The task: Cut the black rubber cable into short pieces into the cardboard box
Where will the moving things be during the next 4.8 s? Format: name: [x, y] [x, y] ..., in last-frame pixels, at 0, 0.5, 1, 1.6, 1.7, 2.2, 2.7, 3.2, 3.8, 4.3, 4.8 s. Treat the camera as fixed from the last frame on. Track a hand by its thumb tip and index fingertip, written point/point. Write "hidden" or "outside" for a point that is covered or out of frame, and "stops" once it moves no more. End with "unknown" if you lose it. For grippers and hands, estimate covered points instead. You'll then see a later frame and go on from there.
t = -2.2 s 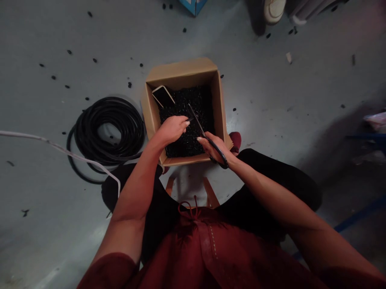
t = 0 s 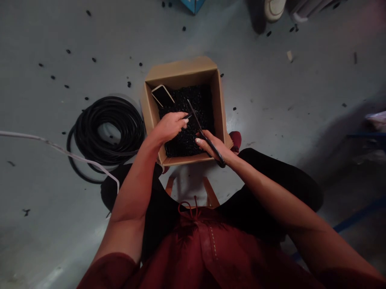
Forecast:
black-handled scissors: [203, 133] hidden hidden [207, 131] [206, 131] [205, 131] [204, 131] [205, 134] [200, 142] [198, 145] [198, 146]
black rubber cable: [189, 116] [190, 117] [186, 123] [188, 111] [188, 111] [189, 113] [189, 115] [189, 118] [186, 127] [185, 131] [183, 130]
left hand: [186, 121]/[189, 126] [188, 124]/[191, 126] [182, 127]/[181, 133] [185, 117]/[183, 126] [185, 116]/[183, 125] [186, 117]/[185, 127] [186, 119]/[185, 127] [187, 122]/[185, 131] [183, 130]/[181, 137] [183, 134]/[180, 139] [181, 132]/[178, 135]

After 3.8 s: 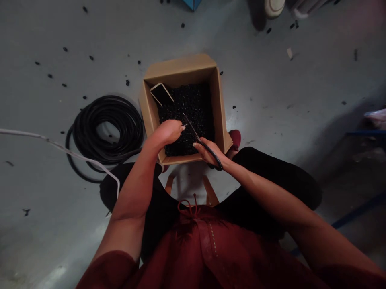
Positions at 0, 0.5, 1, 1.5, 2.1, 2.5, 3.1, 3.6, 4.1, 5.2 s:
black-handled scissors: [200, 140] [197, 144] [198, 145] [206, 132] [204, 130] [203, 131] [203, 132] [204, 132] hidden [204, 130]
black rubber cable: [186, 125] [184, 129] [183, 129] [188, 111] [189, 111] [189, 113] [190, 115] [189, 116] [187, 124] [188, 112]
left hand: [182, 129]/[180, 136] [183, 133]/[179, 138] [180, 131]/[177, 134] [184, 117]/[190, 116] [185, 116]/[190, 114] [186, 117]/[191, 115] [186, 119]/[191, 119] [187, 121]/[190, 123] [183, 129]/[180, 135] [184, 117]/[186, 124]
right hand: [194, 144]/[199, 148] [192, 148]/[197, 151] [191, 148]/[197, 152] [200, 128]/[198, 135] [196, 135]/[195, 133] [195, 136]/[194, 134] [195, 138]/[195, 136] [197, 137]/[201, 141] unknown

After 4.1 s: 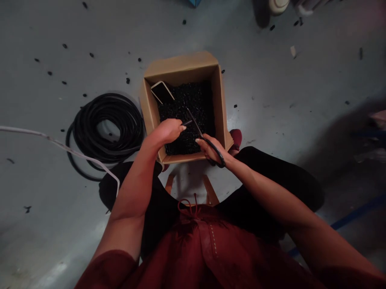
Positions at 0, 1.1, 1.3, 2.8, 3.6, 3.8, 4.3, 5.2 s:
black-handled scissors: hidden [205, 129] [203, 130] hidden [200, 141] [201, 141] [206, 129] [202, 133]
black rubber cable: [187, 123] [188, 111] [189, 112] [188, 120] [186, 124] [187, 120] [187, 111] [188, 117]
left hand: [183, 128]/[180, 134] [185, 116]/[186, 123] [185, 116]/[188, 122] [185, 123]/[183, 131] [182, 131]/[180, 137] [184, 125]/[184, 130] [183, 118]/[188, 115] [185, 122]/[190, 121]

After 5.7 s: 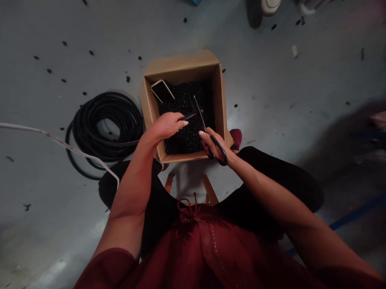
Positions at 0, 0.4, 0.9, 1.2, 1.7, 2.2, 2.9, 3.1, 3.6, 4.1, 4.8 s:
left hand: [186, 123]/[186, 126] [181, 128]/[179, 133] [181, 118]/[181, 123] [182, 115]/[185, 116] [186, 116]/[189, 118] [187, 118]/[190, 122] [186, 123]/[187, 125] [185, 119]/[188, 120] [185, 116]/[188, 120] [185, 116]/[185, 124] [186, 119]/[186, 126]

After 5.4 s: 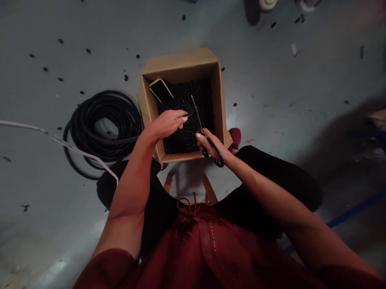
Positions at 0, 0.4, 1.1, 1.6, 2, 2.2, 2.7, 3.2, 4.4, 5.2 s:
left hand: [185, 119]/[188, 124] [186, 122]/[188, 125] [182, 126]/[181, 129] [181, 126]/[180, 128] [183, 122]/[182, 125] [184, 113]/[186, 116] [186, 113]/[190, 113] [187, 114]/[190, 114] [189, 122]/[191, 125] [182, 118]/[186, 114]
right hand: [195, 135]/[196, 138] [196, 136]/[199, 139] [197, 138]/[201, 141] [196, 140]/[200, 143] [195, 135]/[199, 141] [199, 128]/[197, 135] [195, 132]/[194, 135] stops

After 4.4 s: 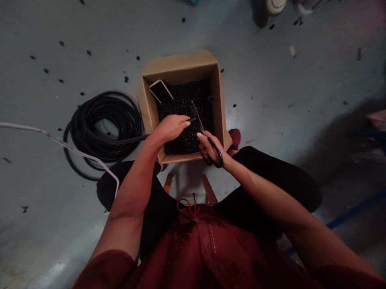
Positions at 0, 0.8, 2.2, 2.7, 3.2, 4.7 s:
black rubber cable: [192, 120] [185, 114] [186, 119] [185, 125] [184, 123] [188, 115]
left hand: [188, 123]/[191, 126] [182, 119]/[186, 116] [182, 124]/[181, 127] [182, 129]/[179, 133] [180, 128]/[177, 131] [183, 121]/[186, 125]

